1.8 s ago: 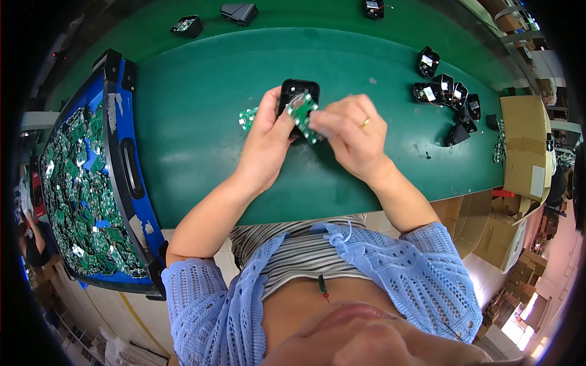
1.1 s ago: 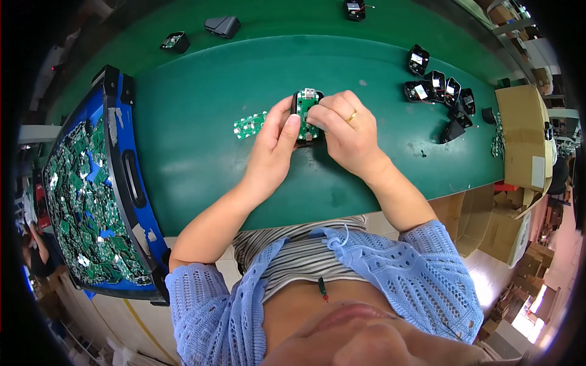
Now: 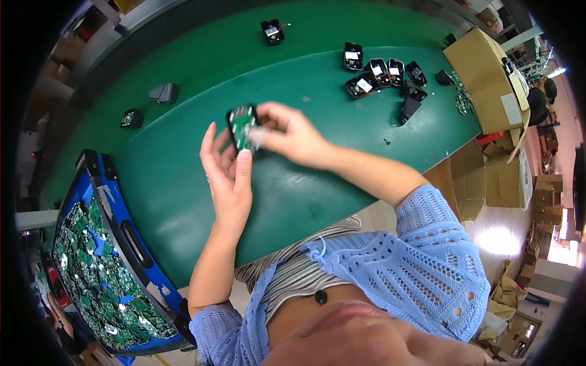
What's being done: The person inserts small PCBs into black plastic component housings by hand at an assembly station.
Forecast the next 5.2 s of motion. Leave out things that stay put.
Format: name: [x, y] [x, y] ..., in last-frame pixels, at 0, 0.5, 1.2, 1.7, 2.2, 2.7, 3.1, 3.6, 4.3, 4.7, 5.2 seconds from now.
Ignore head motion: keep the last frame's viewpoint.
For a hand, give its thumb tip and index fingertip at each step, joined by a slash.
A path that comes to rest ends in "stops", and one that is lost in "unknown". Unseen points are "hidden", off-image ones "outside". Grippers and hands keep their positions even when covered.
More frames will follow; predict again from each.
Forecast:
black plastic housing: [244, 128] [219, 71] stops
small green circuit board: [244, 128] [221, 65] stops
black plastic housing: [272, 32] [248, 67] [210, 142] [179, 144] [257, 170] [236, 145] [235, 153] [239, 153] [244, 157] [239, 157] [235, 158]
small green circuit board: hidden [241, 185] [241, 185] [243, 181] [263, 135] [274, 107] [252, 139] [252, 138] [255, 155] [256, 155] [251, 153]
left hand: [245, 149]/[215, 124] [236, 147]/[218, 126] [220, 135]/[203, 119] [189, 134]/[181, 121] [262, 161]/[263, 138] [247, 150]/[240, 137] [251, 148]/[235, 136] [254, 151]/[238, 138] [262, 152]/[251, 144] [258, 152]/[247, 137] [255, 152]/[253, 146]
right hand: [253, 134]/[249, 114] [258, 18]/[273, 4] [239, 109]/[233, 104] [259, 195]/[238, 173] [269, 121]/[263, 120] [287, 107]/[280, 100] [273, 134]/[277, 116] [270, 134]/[273, 117] [263, 149]/[258, 142] [272, 136]/[272, 133] [265, 153]/[266, 146]

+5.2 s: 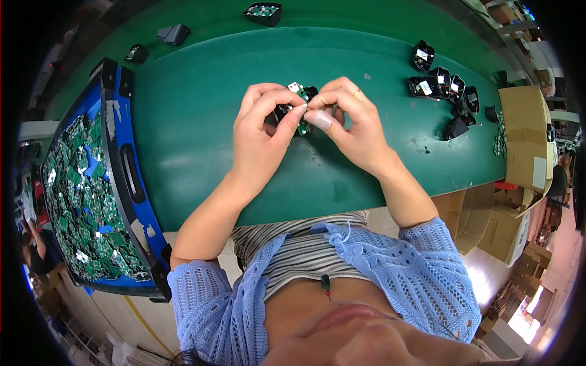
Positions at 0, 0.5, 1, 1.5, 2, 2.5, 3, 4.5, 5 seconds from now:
black plastic housing: [293, 106] [294, 107] [290, 108] [291, 110] [296, 104] [303, 108] [297, 96] [299, 108] [306, 108]
small green circuit board: [300, 108] [306, 109] [299, 105] [300, 106] [299, 102] [310, 104] [301, 99] [324, 98] [321, 107]
left hand: [302, 108]/[302, 102] [301, 113]/[303, 93] [295, 113]/[293, 82] [295, 117]/[295, 86] [295, 111]/[291, 78] [303, 117]/[304, 84] [294, 101]/[289, 74] [299, 108]/[308, 96] [312, 118]/[307, 97]
right hand: [312, 114]/[315, 107] [318, 106]/[320, 99] [317, 114]/[319, 108] [322, 122]/[316, 109] [313, 118]/[323, 77] [310, 101]/[310, 91] [316, 103]/[321, 81] [335, 104]/[338, 97] [330, 110]/[333, 103]

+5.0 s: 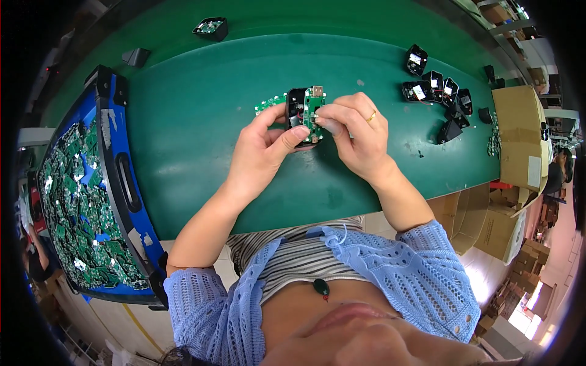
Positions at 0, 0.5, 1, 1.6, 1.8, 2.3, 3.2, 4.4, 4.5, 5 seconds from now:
black plastic housing: [299, 114] [286, 111] [287, 96] [311, 21] stops
small green circuit board: [313, 114] [286, 110] [287, 91] hidden hidden hidden hidden [309, 27] stops
blue tray of circuit boards: [92, 201] [92, 201] [92, 201] [92, 201] [105, 212] [104, 212] [100, 202] stops
handful of green circuit boards: hidden hidden hidden hidden hidden hidden hidden [99, 194] [99, 199] [91, 219]
left hand: [305, 126]/[299, 104] [284, 113]/[284, 99] [284, 99]/[278, 85] [77, 258]/[65, 265] [84, 279]/[87, 289] [90, 282]/[93, 279] [85, 241]/[78, 245] [103, 209]/[98, 209] [104, 205]/[100, 204] [98, 212]/[90, 211]
right hand: [323, 117]/[325, 111] [301, 124]/[305, 88] [294, 110]/[294, 83] [222, 17]/[222, 3] [101, 79]/[98, 62] [98, 97]/[105, 84] [71, 181]/[64, 172] [93, 208]/[90, 174] [92, 210]/[89, 182] [81, 231]/[75, 206]

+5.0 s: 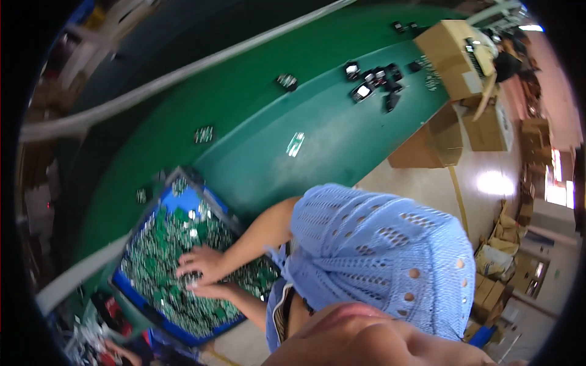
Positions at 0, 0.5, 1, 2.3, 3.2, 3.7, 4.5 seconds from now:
handful of green circuit boards: [194, 277] [223, 207] [299, 142] [300, 133] stops
handful of green circuit boards: hidden hidden hidden hidden [196, 259] [183, 221] [275, 174]
left hand: [197, 269]/[186, 274] [222, 219]/[217, 213] [292, 145]/[283, 134] [219, 255]/[208, 274] [198, 261]/[194, 265] [172, 234]/[160, 232] [237, 174]/[222, 163]
right hand: [196, 287]/[181, 274] [234, 218]/[220, 189] [313, 140]/[304, 123] [198, 243]/[186, 231] [198, 257]/[187, 243] [189, 232]/[176, 206] [296, 151]/[283, 139]

